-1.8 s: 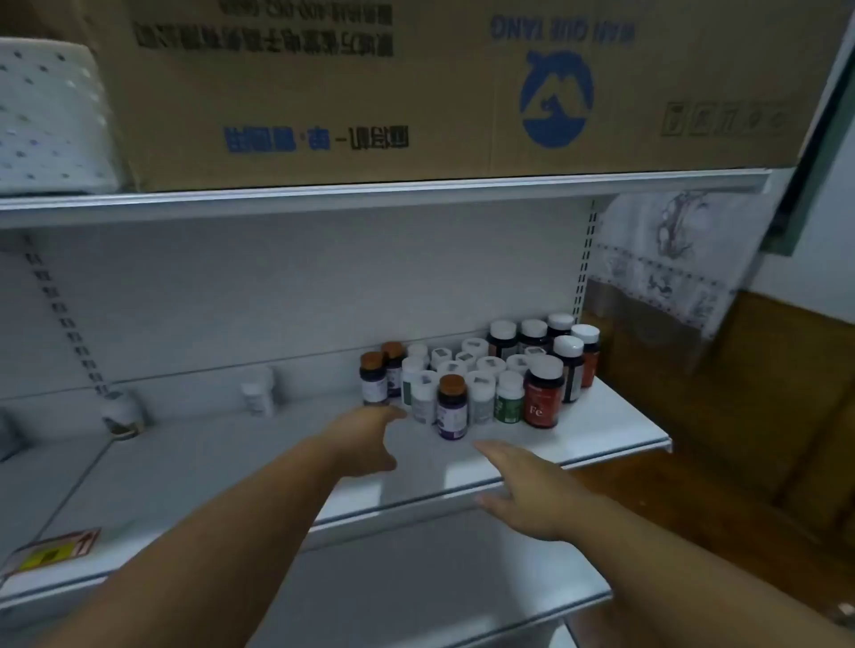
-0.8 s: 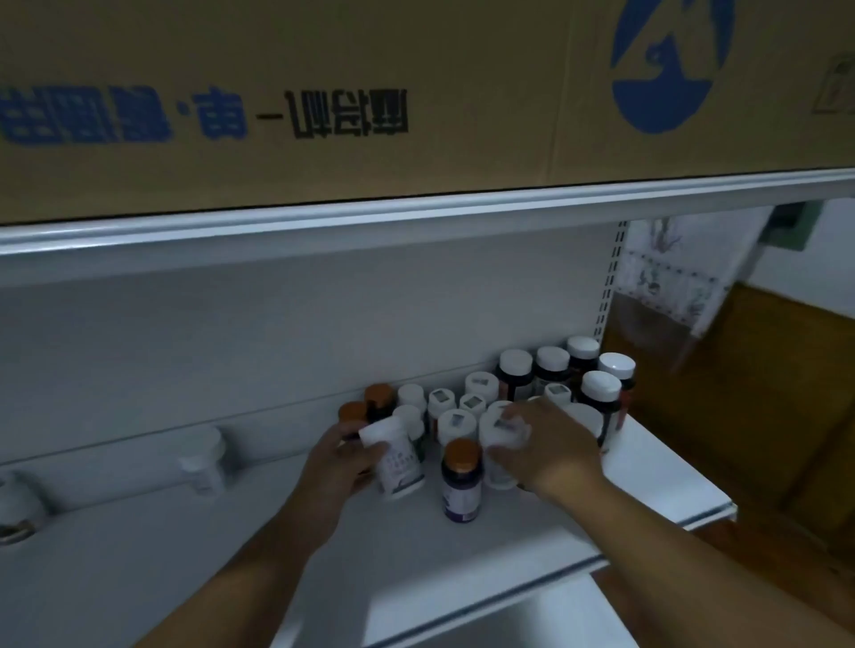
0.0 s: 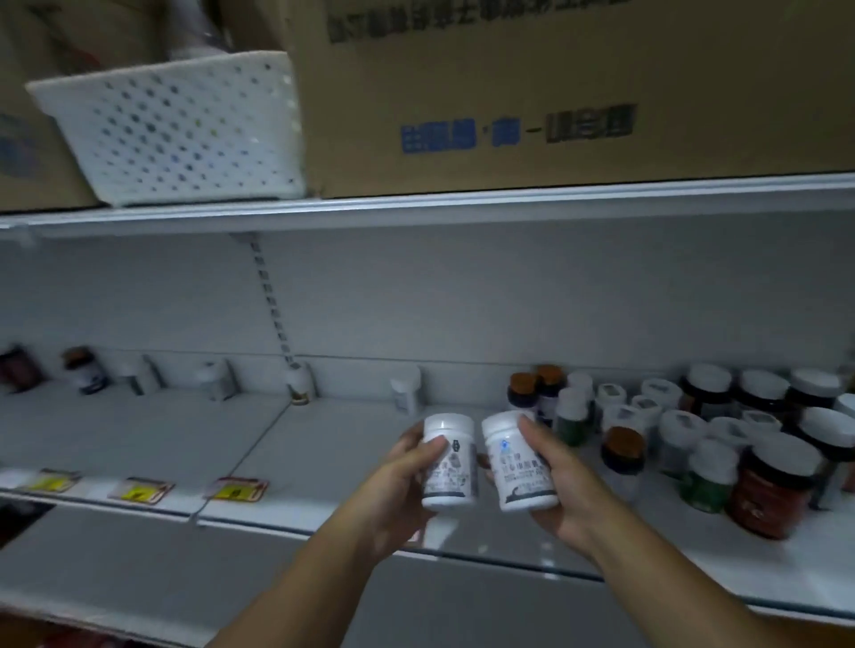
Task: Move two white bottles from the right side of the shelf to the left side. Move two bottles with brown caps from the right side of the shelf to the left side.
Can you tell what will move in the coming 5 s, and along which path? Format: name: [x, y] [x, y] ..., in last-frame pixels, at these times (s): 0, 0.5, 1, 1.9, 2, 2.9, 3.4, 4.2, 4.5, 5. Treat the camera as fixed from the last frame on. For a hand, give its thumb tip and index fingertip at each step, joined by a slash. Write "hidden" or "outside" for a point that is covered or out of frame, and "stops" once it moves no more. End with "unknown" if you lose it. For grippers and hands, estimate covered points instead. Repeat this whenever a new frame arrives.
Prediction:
white bottle with grey label: [449, 461] [183, 458] [158, 429] [197, 395] [183, 391] hidden hidden [197, 394] stops
white bottle with grey label: [518, 461] [225, 449] [199, 416] [229, 377] [222, 376] hidden hidden [236, 378] stops
purple bottle with brown cap: [522, 391] [522, 391] [522, 391] [522, 391] [522, 391] [522, 391] [522, 391] [480, 429] [356, 444] [70, 461]
purple bottle with brown cap: [621, 461] [621, 461] [621, 461] [621, 461] [621, 461] [621, 461] [621, 461] [518, 444] [396, 442] [106, 458]
left hand: [451, 446]/[459, 425] [174, 448]/[195, 435] [151, 427]/[154, 406] [181, 395]/[191, 371] [159, 378]/[187, 355] [394, 457]/[420, 409] [503, 443]/[499, 395] [487, 442]/[485, 426] [360, 455]/[369, 439] [63, 476]/[78, 456]
right hand: [512, 423]/[488, 424] [227, 424]/[223, 420] [195, 398]/[213, 382] [216, 379]/[237, 362] [211, 387]/[233, 360] [397, 545]/[434, 478] [561, 517]/[623, 498] [513, 450]/[519, 434] [389, 456]/[399, 440] [109, 478]/[113, 458]

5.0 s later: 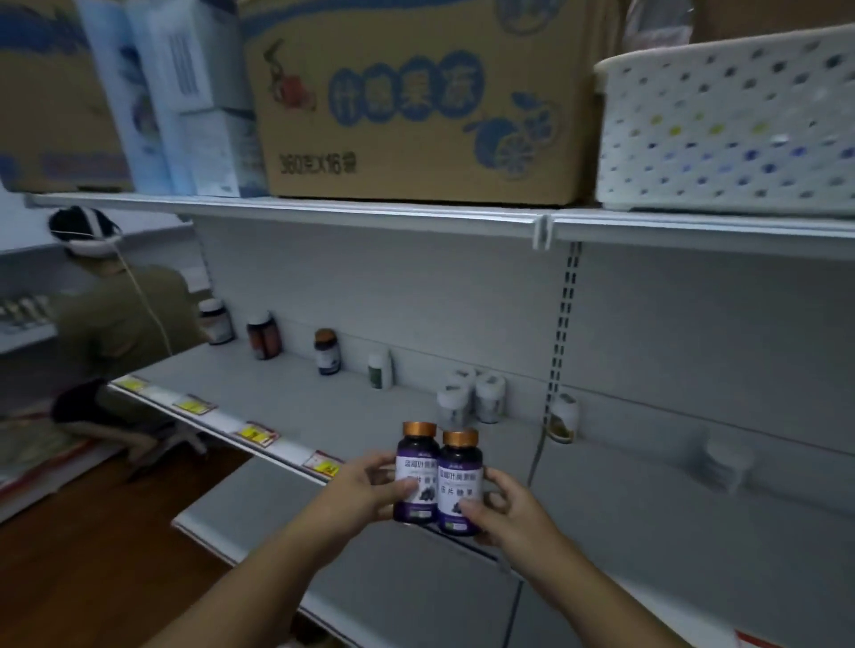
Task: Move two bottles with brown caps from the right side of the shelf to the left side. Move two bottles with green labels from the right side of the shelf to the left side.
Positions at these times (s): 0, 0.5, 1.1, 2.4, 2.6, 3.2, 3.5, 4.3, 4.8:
purple bottle with brown cap: [417, 472] [316, 410] [295, 363] hidden hidden hidden hidden hidden [310, 361]
purple bottle with brown cap: [460, 481] [349, 403] [338, 366] hidden hidden hidden hidden hidden [344, 355]
white bottle with green label: outside outside outside outside outside outside outside outside [697, 472]
white bottle with green label: outside outside outside outside outside outside outside outside [767, 487]
left hand: [415, 489]/[419, 467] [316, 415]/[318, 396] [292, 374]/[297, 351] [515, 414]/[542, 370] [655, 496]/[688, 443] outside outside outside [707, 500]/[708, 478]
right hand: [458, 504]/[462, 482] [344, 416]/[354, 400] [333, 374]/[354, 360] [502, 516]/[534, 457] [645, 614]/[690, 545] outside outside outside [757, 495]/[755, 495]

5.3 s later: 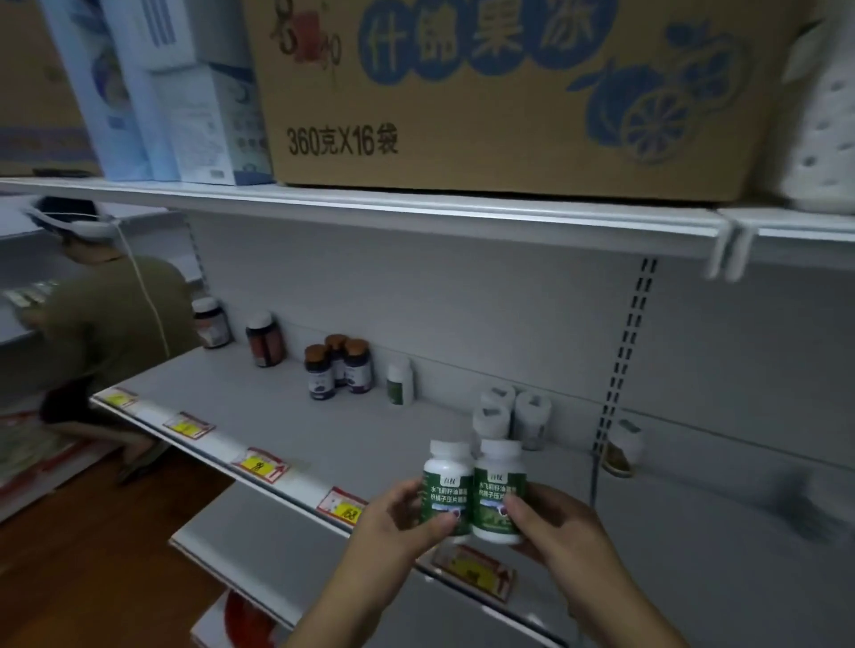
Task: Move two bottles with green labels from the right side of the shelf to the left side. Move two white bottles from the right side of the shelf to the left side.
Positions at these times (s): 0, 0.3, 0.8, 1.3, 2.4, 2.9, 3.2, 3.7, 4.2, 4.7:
white bottle with green label: [448, 488] [399, 426] [378, 394] hidden hidden hidden hidden hidden [380, 394] [380, 394]
white bottle with green label: [498, 490] [441, 424] [426, 397] [422, 386] stops
white bottle with grey label: outside outside outside outside outside outside outside outside outside [785, 537]
left hand: [454, 528]/[448, 489] [403, 449]/[397, 426] [377, 402]/[381, 389] [372, 365]/[382, 337] outside outside outside outside outside [841, 567]/[783, 541]
right hand: [501, 502]/[493, 495] [437, 427]/[438, 427] [416, 402]/[416, 404] [386, 397]/[410, 405] outside outside outside outside outside outside

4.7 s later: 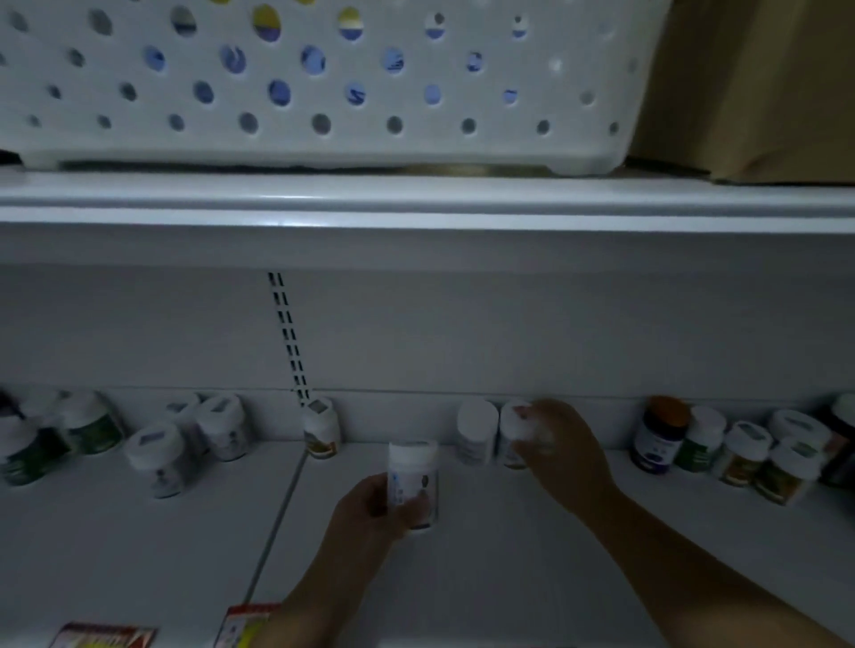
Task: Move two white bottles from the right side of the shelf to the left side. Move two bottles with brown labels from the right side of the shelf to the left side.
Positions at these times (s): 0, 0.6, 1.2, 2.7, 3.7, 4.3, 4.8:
white bottle with grey label: [412, 485] [264, 484] [200, 459] stops
small bottle with brown label: [741, 453] hidden hidden [768, 458] [302, 461] hidden hidden
small bottle with brown label: [788, 470] hidden hidden [802, 487] [366, 449] hidden hidden
left hand: [433, 504]/[419, 486] [282, 507]/[271, 474] [231, 507]/[235, 491] [779, 481]/[767, 476] [296, 463]/[300, 447] [373, 406]/[374, 394] [689, 512]/[673, 466]
right hand: [520, 441]/[525, 416] [255, 483]/[261, 454] [188, 454]/[228, 426] [796, 485]/[810, 488] [353, 456]/[372, 439] [394, 497]/[411, 454] [710, 555]/[701, 530]

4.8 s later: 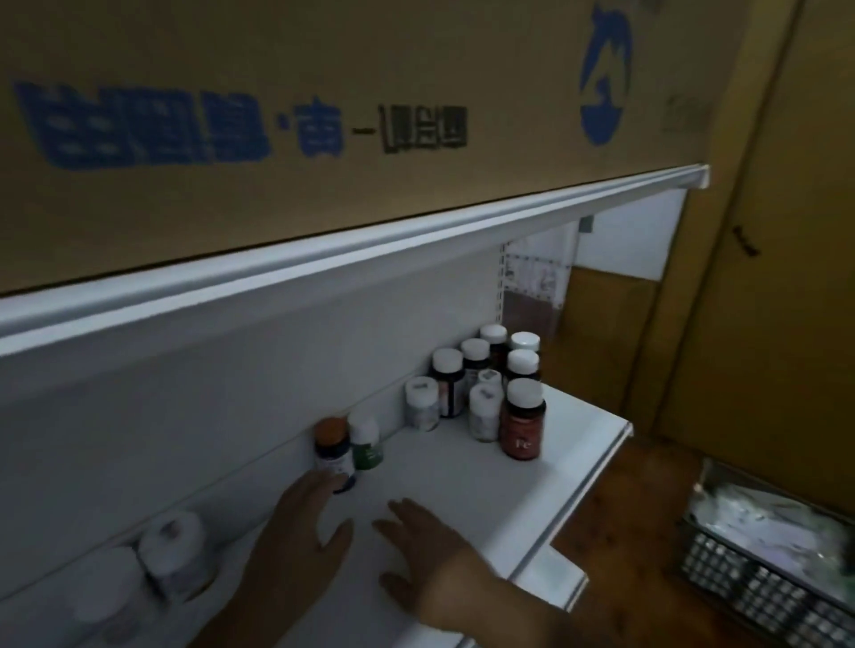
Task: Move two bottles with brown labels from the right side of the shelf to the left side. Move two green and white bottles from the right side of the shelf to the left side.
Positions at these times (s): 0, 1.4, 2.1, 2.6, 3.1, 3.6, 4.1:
white bottle with green label: [366, 441] [364, 512] outside outside hidden hidden hidden
white bottle with tan-marked label: [485, 412] [402, 473] [141, 631] [147, 611] stops
left hand: [352, 523]/[339, 484] [357, 484]/[356, 467] outside outside unknown
right hand: [377, 550]/[379, 524] [388, 437]/[392, 439] outside/[127, 610] outside unknown

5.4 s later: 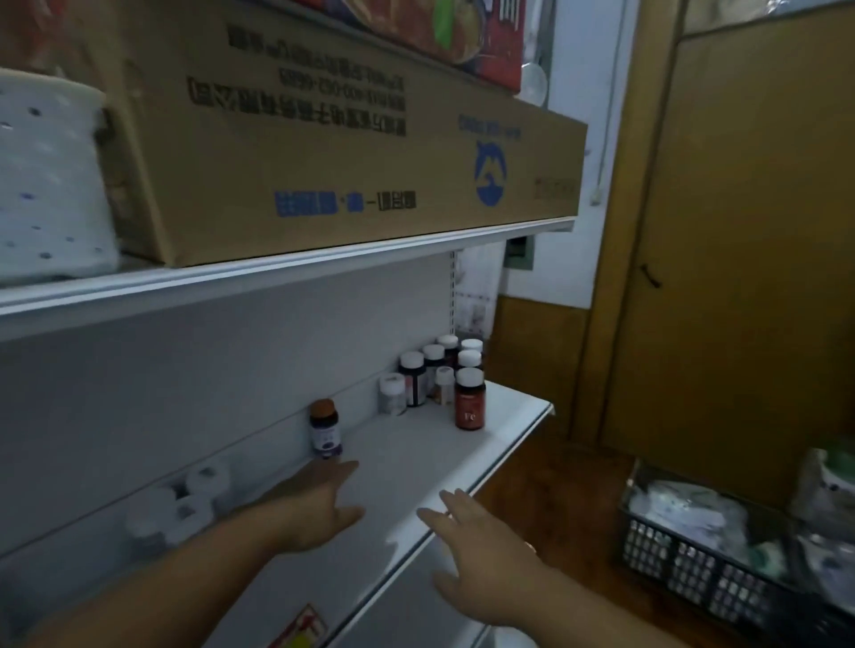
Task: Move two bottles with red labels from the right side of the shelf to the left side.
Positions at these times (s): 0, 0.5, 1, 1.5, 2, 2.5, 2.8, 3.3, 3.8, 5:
red-label Fe bottle: [469, 398] [469, 398] [469, 398] [436, 399] [349, 456] hidden hidden hidden hidden hidden
dark bottle with pink label: [469, 361] [469, 361] [469, 361] [477, 374] [394, 420] outside hidden hidden hidden hidden
left hand: [369, 499]/[357, 450] [420, 447]/[407, 419] [489, 405]/[467, 389] [451, 405]/[434, 403] [383, 465]/[333, 468] unknown
right hand: [428, 565]/[414, 495] [473, 452]/[474, 416] [482, 392]/[483, 376] [469, 394]/[477, 381] [415, 440]/[381, 437] outside unknown

